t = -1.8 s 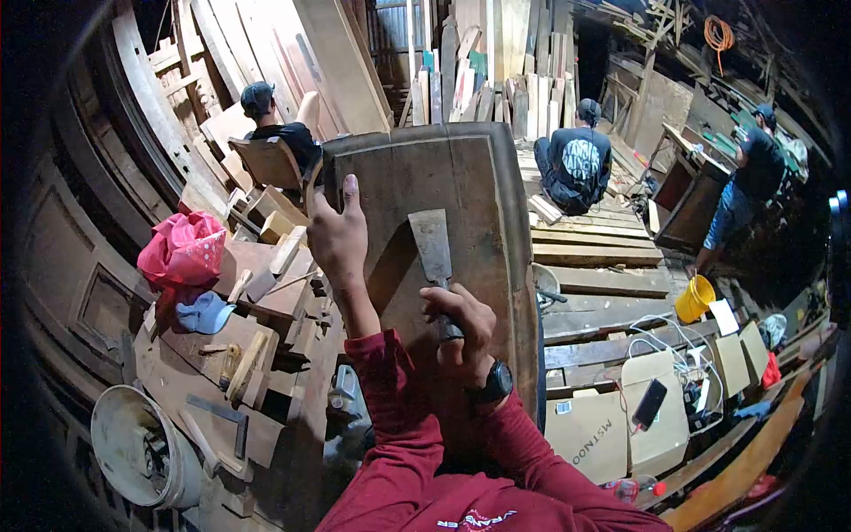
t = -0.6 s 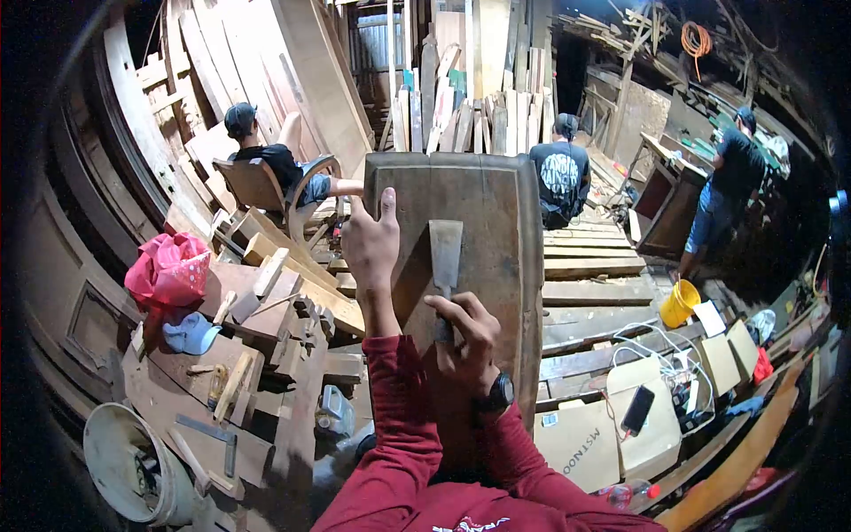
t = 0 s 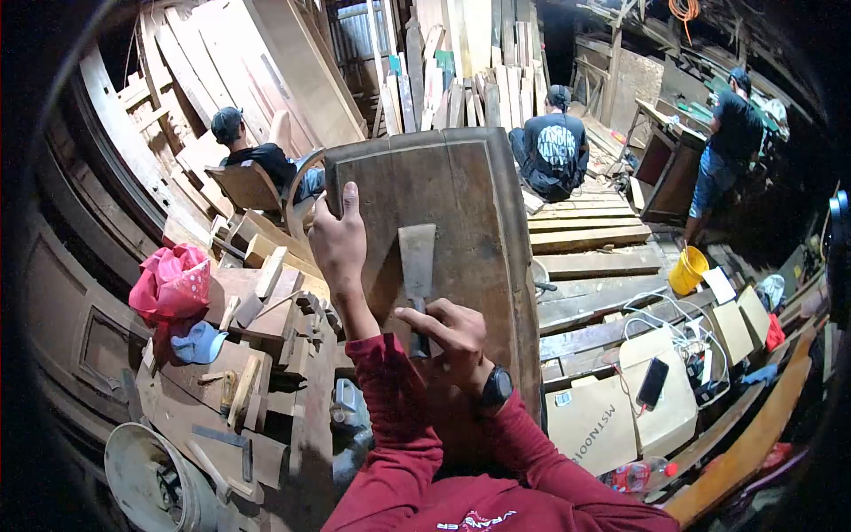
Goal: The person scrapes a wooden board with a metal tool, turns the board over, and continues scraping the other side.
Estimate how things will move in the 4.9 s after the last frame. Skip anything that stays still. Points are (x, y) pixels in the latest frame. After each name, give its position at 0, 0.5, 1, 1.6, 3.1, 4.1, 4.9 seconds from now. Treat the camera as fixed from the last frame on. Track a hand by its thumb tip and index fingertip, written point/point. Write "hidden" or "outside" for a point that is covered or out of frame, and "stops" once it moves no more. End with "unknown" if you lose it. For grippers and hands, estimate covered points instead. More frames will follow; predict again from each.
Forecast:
metal scraper with dark handle: (418, 290) (536, 265) (516, 245) (435, 293) (410, 280) (409, 291) (401, 278)
left hand: (351, 182)/(334, 198) (337, 187)/(324, 208) (341, 187)/(327, 204) (338, 187)/(324, 201) (332, 187)/(312, 206) stops
right hand: (411, 348)/(406, 307) (533, 325)/(526, 285) (537, 295)/(514, 255) (441, 326)/(427, 301) (416, 325)/(402, 297) (408, 345)/(398, 312) (411, 329)/(392, 301)

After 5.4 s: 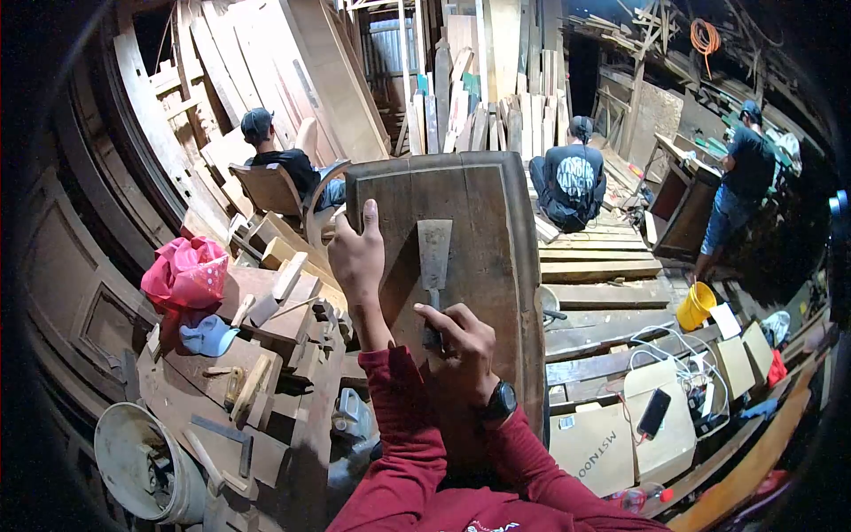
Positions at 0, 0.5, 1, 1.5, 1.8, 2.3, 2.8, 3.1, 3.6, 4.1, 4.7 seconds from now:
metal scraper with dark handle: (433, 283) (441, 291) (439, 301) (433, 296) (435, 287) (447, 298) (437, 300) (434, 298) (430, 284) (432, 285) (436, 288)
right hand: (436, 341)/(424, 310) (435, 341)/(427, 311) (436, 347)/(425, 316) (438, 343)/(427, 309) (438, 331)/(436, 301) (442, 341)/(434, 308) (437, 344)/(428, 309) (438, 343)/(423, 311) (433, 334)/(440, 294) (433, 335)/(447, 303) (442, 332)/(444, 305)

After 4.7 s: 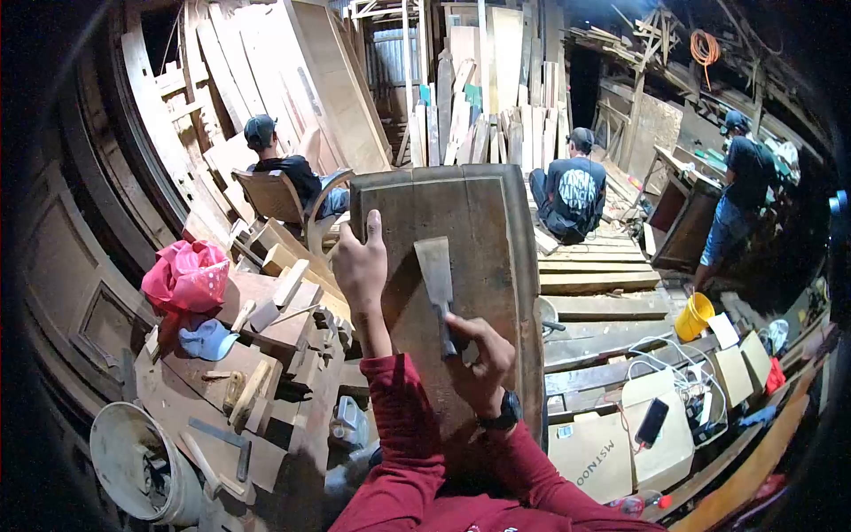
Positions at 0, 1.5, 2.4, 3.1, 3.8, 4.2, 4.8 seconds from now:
metal scraper with dark handle: (440, 297) (434, 308) (422, 300) (435, 309) (430, 311) (439, 311) (443, 290)
right hand: (445, 340)/(447, 313) (435, 352)/(428, 319) (432, 351)/(423, 319) (432, 356)/(425, 321) (431, 355)/(422, 326) (452, 353)/(435, 318) (444, 347)/(439, 313)

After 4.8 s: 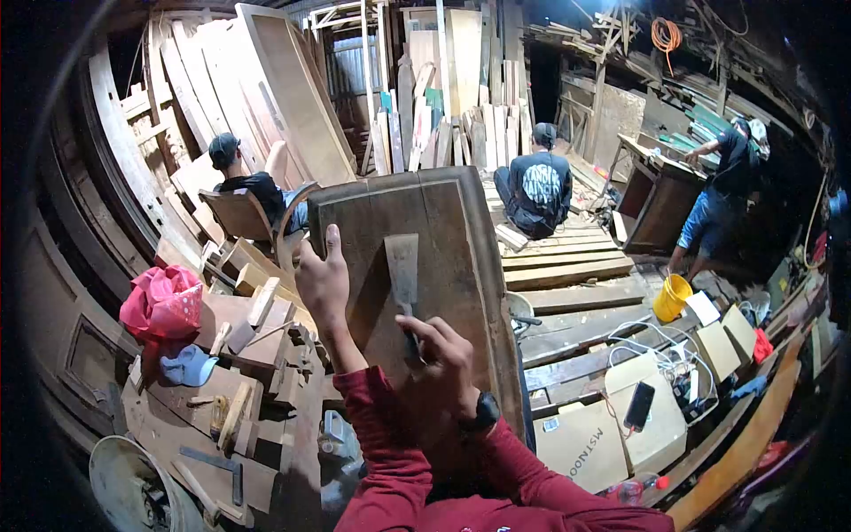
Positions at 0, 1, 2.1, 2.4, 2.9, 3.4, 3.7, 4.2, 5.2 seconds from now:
dark wooden board: (423, 313) (417, 312) (417, 311) (417, 311) (415, 311) (415, 311) (414, 311) (414, 312) (408, 336)
metal scraper with dark handle: (406, 298) (413, 327) (405, 330) (400, 323) (394, 323) (396, 328) (396, 332) (392, 335) (534, 288)
left hand: (332, 225)/(312, 238) (332, 225)/(316, 244) (331, 226)/(315, 247) (330, 226)/(314, 246) (331, 226)/(314, 245) (332, 226)/(316, 245) (330, 225)/(313, 243) (330, 225)/(316, 242) (288, 270)/(294, 274)
right hand: (413, 354)/(403, 321) (416, 369)/(402, 341) (410, 375)/(395, 341) (407, 369)/(390, 337) (402, 367)/(385, 339) (406, 375)/(388, 345) (407, 374)/(388, 347) (396, 381)/(381, 354) (539, 313)/(531, 301)

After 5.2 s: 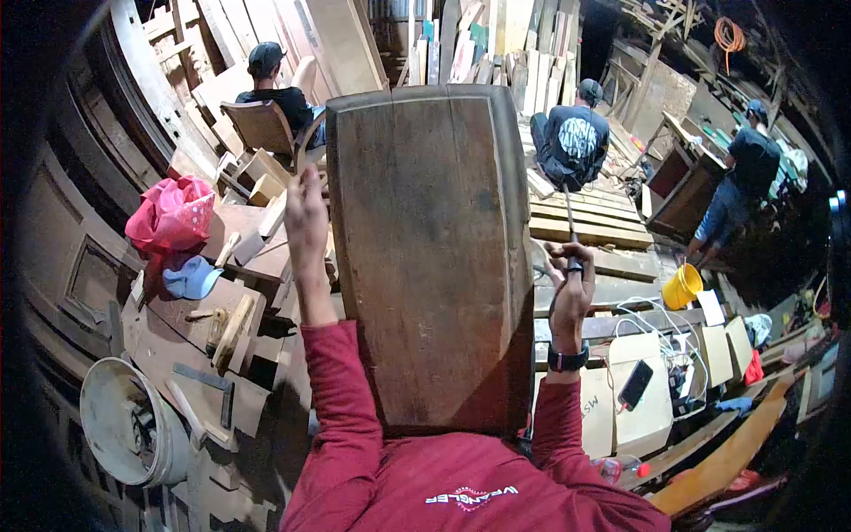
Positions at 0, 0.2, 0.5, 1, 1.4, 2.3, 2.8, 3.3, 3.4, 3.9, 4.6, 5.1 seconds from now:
dark wooden board: (432, 259) (430, 261) (399, 268) (368, 254) (369, 255) (426, 271) (447, 256) (445, 255) (444, 253) (439, 251) (448, 242) (453, 242)
metal scraper with dark handle: (572, 233) (541, 239) (501, 213) (433, 199) (443, 203) (554, 224) (565, 254) (562, 251) (563, 249) (575, 245) (454, 231) (457, 258)
left hand: (311, 170)/(315, 178) (336, 304)/(339, 291) (337, 316)/(361, 322) (325, 322)/(350, 315) (323, 319)/(352, 313) (340, 301)/(347, 309) (354, 322)/(362, 339) (355, 327)/(364, 327) (348, 316)/(355, 312) (329, 158)/(335, 164) (358, 144)/(362, 185) (369, 146)/(366, 173)
right hand: (572, 260)/(566, 246) (550, 265)/(543, 252) (511, 254)/(494, 231) (453, 266)/(426, 233) (464, 268)/(437, 239) (562, 255)/(553, 232) (567, 290)/(560, 270) (566, 288)/(558, 271) (567, 287)/(558, 269) (571, 292)/(561, 265) (450, 291)/(439, 262) (447, 305)/(441, 280)

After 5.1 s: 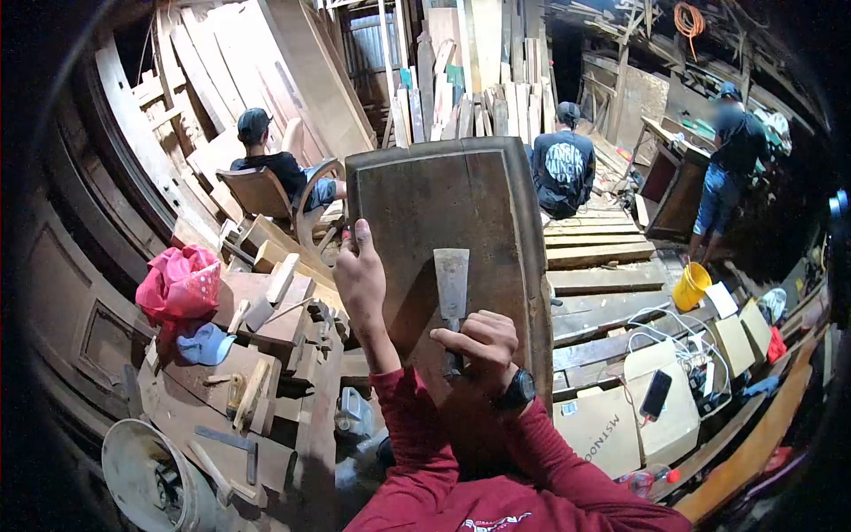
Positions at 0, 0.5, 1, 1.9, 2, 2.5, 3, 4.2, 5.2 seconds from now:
metal scraper with dark handle: (452, 313) (447, 300) (435, 304) (436, 316) (438, 322) (430, 314) (420, 310) (424, 315) (437, 318)
right hand: (448, 356)/(440, 335) (447, 346)/(436, 324) (443, 351)/(429, 322) (432, 368)/(423, 341) (435, 372)/(426, 345) (434, 369)/(423, 346) (426, 369)/(418, 346) (431, 373)/(422, 350) (437, 376)/(430, 348)

